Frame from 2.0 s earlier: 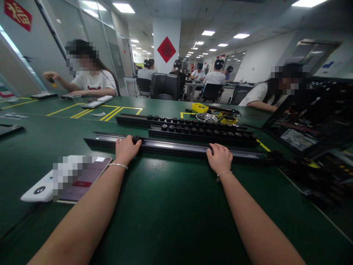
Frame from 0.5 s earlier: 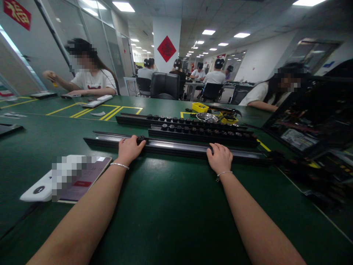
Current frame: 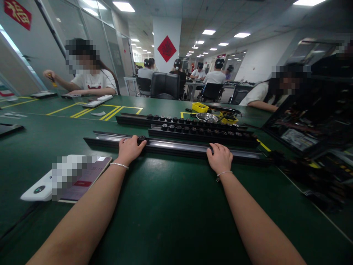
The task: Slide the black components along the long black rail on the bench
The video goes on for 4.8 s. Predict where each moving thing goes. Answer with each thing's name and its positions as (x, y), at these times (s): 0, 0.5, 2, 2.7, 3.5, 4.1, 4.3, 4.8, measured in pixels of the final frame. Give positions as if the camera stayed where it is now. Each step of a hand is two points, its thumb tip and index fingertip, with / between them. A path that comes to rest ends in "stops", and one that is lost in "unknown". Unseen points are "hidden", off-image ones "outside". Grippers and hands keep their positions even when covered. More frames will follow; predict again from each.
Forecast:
small black slider component: (142, 140) (143, 140) (147, 140) (150, 140) (152, 140) (155, 141) stops
left hand: (146, 141)/(139, 142) (147, 142)/(140, 142) (149, 142)/(144, 143) (145, 142)/(147, 143) (147, 144)/(149, 142) (150, 145)/(152, 142) (151, 145)/(153, 142) (153, 146)/(154, 142)

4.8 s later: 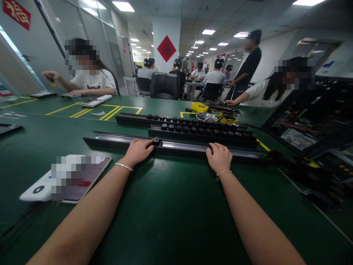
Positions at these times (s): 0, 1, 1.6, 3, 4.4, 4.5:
small black slider component: (157, 141) (159, 142) (162, 142) (164, 142) (170, 143) (171, 143)
left hand: (153, 146)/(154, 142) (156, 149)/(156, 142) stops
right hand: (209, 149)/(210, 144) (209, 149)/(209, 144) (202, 150)/(201, 144) (173, 155)/(167, 147) (180, 156)/(173, 147) (180, 157)/(174, 147)

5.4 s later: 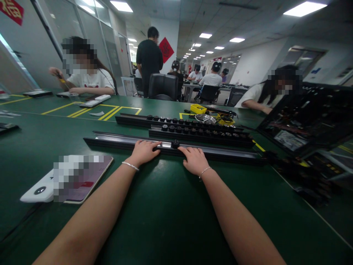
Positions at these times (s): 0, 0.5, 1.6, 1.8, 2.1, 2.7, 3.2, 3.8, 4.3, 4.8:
small black slider component: (175, 144) (178, 145) (181, 145) (182, 145) (183, 145) (185, 146) (186, 146) (186, 146) (190, 146) (190, 146)
right hand: (185, 160)/(179, 148) (188, 158)/(182, 149) (192, 158)/(185, 149) (192, 157)/(185, 149) (193, 157)/(186, 149) (194, 156)/(187, 150) (196, 157)/(189, 150) (195, 159)/(190, 150) (199, 158)/(193, 151) (200, 158)/(193, 151)

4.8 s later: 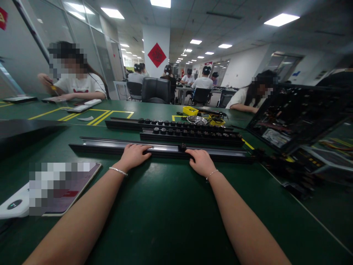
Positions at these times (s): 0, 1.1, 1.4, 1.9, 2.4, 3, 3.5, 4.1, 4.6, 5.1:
small black slider component: (182, 147) (186, 148) (188, 148) (189, 148) (191, 148) (194, 148) (195, 148) (196, 148) (197, 148) (201, 149)
right hand: (192, 159)/(186, 152) (196, 158)/(189, 152) (198, 158)/(191, 152) (200, 159)/(193, 153) (202, 159)/(194, 153) (205, 160)/(197, 153) (206, 160)/(198, 153) (208, 159)/(199, 153) (210, 160)/(201, 153) (213, 160)/(204, 154)

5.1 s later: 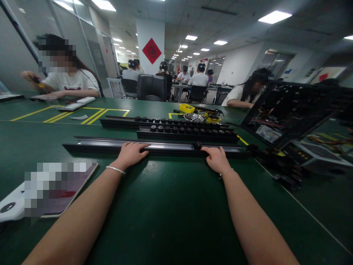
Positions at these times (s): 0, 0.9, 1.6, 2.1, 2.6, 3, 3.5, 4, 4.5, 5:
small black slider component: (197, 146) (201, 146) (207, 146) (209, 146) (211, 146) (213, 146) (216, 145) (218, 146) stops
left hand: (148, 151)/(148, 146) (148, 151)/(148, 146) (148, 151)/(148, 146) (148, 152)/(148, 146) (149, 152)/(148, 146) (153, 154)/(152, 146) (153, 154)/(150, 149) (156, 151)/(151, 150) (170, 154)/(166, 149) (169, 154)/(166, 149)
right hand: (210, 157)/(201, 150) (213, 158)/(204, 150) (218, 157)/(209, 151) (219, 157)/(211, 151) (208, 146)/(213, 141) (209, 147)/(214, 141) (212, 147)/(217, 141) (214, 147)/(218, 141) (214, 147)/(219, 141) (217, 147)/(221, 140)

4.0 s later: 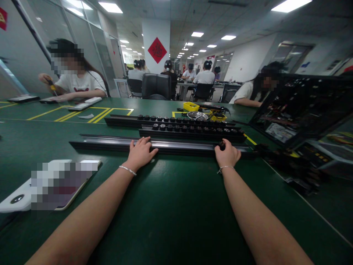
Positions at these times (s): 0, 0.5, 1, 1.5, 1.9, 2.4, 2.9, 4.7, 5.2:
small black slider component: (222, 145) (223, 145) (225, 145) (229, 145) (229, 144) (229, 145) (230, 144) hidden (245, 146)
left hand: (157, 149)/(152, 148) (171, 152)/(168, 148) stops
right hand: (218, 146)/(222, 140) (218, 145)/(224, 140) (221, 146)/(226, 139) (224, 146)/(229, 139) stops

